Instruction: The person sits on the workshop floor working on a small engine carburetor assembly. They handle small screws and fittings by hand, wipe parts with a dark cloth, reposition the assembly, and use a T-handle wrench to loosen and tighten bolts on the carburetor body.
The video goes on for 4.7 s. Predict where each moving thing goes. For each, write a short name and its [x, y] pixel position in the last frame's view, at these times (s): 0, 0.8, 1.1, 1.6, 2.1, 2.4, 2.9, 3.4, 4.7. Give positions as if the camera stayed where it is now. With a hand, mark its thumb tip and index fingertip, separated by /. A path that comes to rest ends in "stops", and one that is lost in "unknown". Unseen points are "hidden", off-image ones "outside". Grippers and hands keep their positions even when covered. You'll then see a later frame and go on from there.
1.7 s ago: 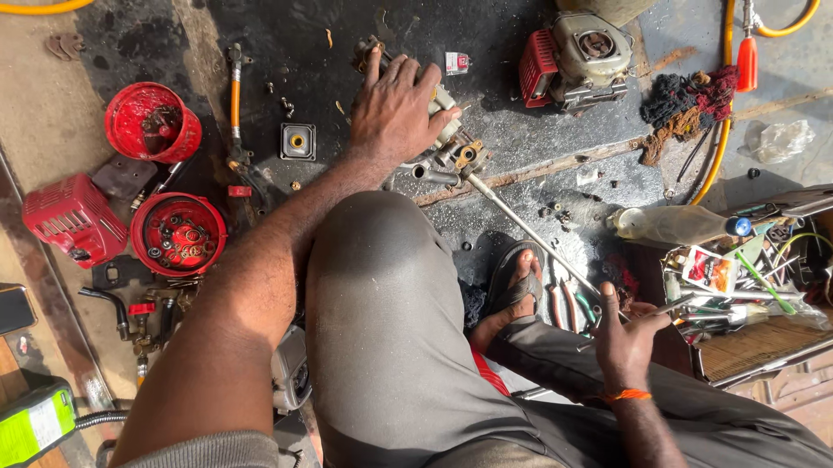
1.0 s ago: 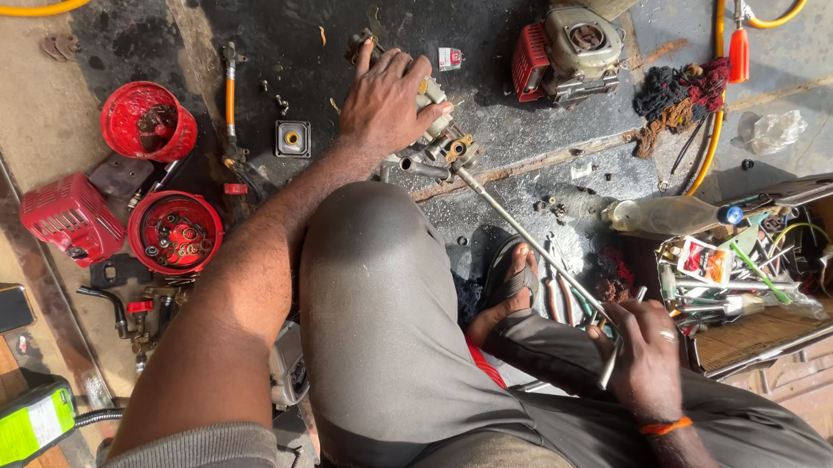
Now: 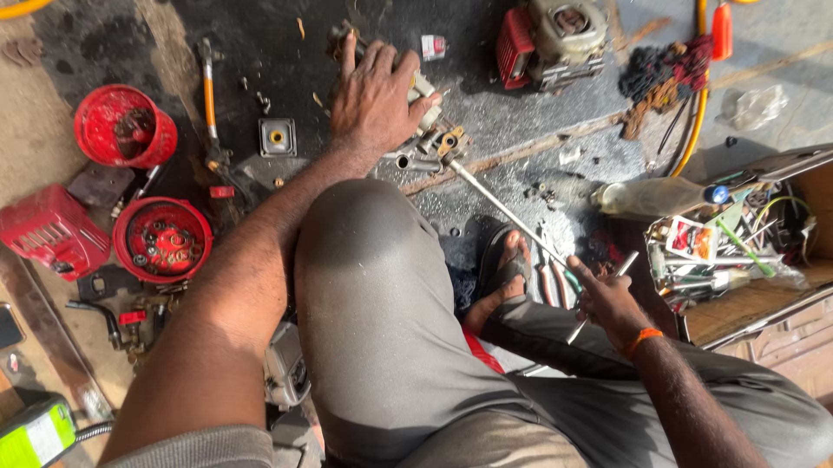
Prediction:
T-handle socket wrench: [525, 230] [562, 228] [553, 226] [556, 227] [557, 223] [549, 219] [558, 219] [541, 248] [529, 236]
right hand: [578, 266]/[588, 287] [622, 299]/[605, 292] [615, 295]/[604, 285] [613, 296]/[606, 281] [616, 293]/[618, 274] [604, 279]/[610, 284] [618, 275]/[607, 291] [602, 315]/[596, 319] [587, 294]/[585, 311]

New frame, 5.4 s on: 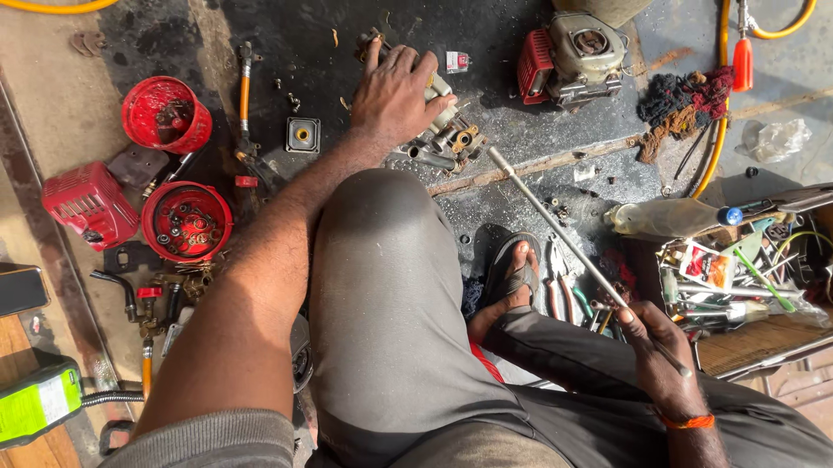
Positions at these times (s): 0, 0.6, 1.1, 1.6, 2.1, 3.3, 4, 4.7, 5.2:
T-handle socket wrench: [570, 242] [563, 223] [566, 218] [596, 239] [596, 254] [567, 234] stops
metal carburetor assembly: [439, 100] [437, 100] [439, 96] [425, 111] [426, 119] [397, 106] [415, 126] stops
left hand: [451, 100]/[426, 65] [450, 99]/[429, 64] [454, 97]/[428, 68] [436, 80]/[403, 66] [401, 117]/[376, 89] [324, 92]/[302, 78] [382, 122]/[356, 104] [382, 123]/[360, 95] [381, 125]/[358, 96]
right hand: [621, 311]/[615, 320] [609, 291]/[619, 284] [616, 278]/[627, 284] [619, 291]/[629, 295] [609, 314]/[611, 301] [408, 161]/[429, 138] [432, 172]/[440, 174] [419, 177]/[403, 190] [419, 172]/[400, 185]

